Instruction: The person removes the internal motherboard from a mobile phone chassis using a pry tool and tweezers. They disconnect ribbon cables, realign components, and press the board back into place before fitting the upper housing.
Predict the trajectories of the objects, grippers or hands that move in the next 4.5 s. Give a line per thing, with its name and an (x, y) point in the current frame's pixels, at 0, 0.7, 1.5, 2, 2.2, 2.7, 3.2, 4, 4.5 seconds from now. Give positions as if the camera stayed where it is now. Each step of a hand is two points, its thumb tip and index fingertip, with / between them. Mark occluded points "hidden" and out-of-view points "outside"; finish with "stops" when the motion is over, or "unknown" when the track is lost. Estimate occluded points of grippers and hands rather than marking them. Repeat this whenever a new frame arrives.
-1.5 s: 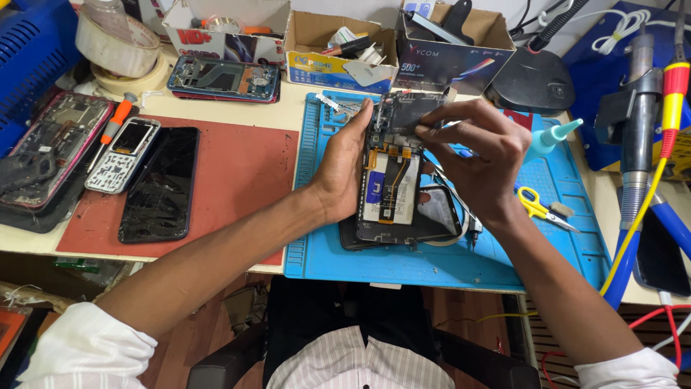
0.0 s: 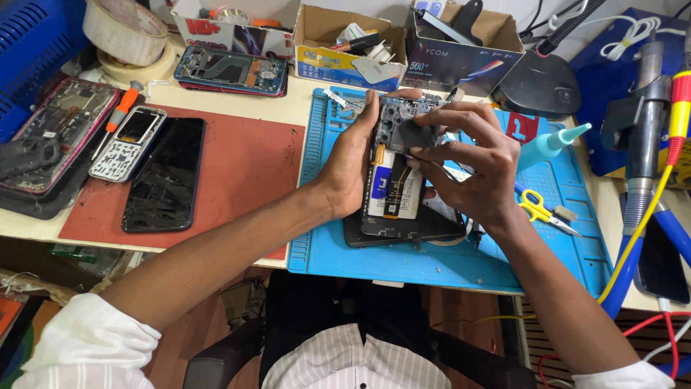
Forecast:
opened smartphone chassis with exposed battery: (397, 169) (397, 173) (398, 190) (395, 193) (394, 191) (397, 188) (428, 178) stops
left hand: (364, 92)/(419, 96) (374, 99)/(419, 102) (401, 120)/(419, 144) (414, 130)/(425, 141) (412, 127)/(423, 140) (425, 156)/(424, 135) (405, 128)/(427, 130) (411, 133)/(431, 124) (414, 133)/(435, 130)
right hand: (413, 161)/(419, 153) (413, 159)/(418, 150) (440, 140)/(447, 144) (434, 140)/(437, 144) (434, 162)/(428, 140) (429, 167)/(436, 149) (448, 144)/(444, 128) (427, 151)/(435, 116) (424, 153)/(439, 118)

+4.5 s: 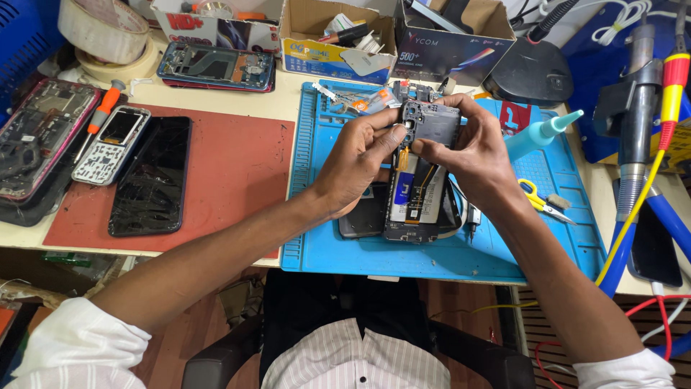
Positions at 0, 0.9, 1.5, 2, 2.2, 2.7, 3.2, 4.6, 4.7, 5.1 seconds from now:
opened smartphone chassis with exposed battery: (421, 173) (418, 172) (412, 173) (407, 193) (414, 188) (410, 180) (398, 129) (359, 130) stops
left hand: (405, 127)/(426, 123) (396, 115)/(415, 122) (393, 122)/(412, 123) (400, 118)/(404, 137) (401, 119)/(411, 131) (406, 129)/(411, 118) (359, 81)/(363, 78) (354, 90)/(377, 86) (355, 87)/(382, 85) (347, 72)/(377, 81)
right hand: (417, 147)/(431, 111) (435, 139)/(432, 111) (453, 123)/(450, 136) (439, 127)/(431, 137) (441, 121)/(434, 134) (435, 149)/(435, 125) (429, 135)/(420, 119) (423, 212)/(403, 189) (423, 210)/(408, 187) (425, 206)/(408, 196)

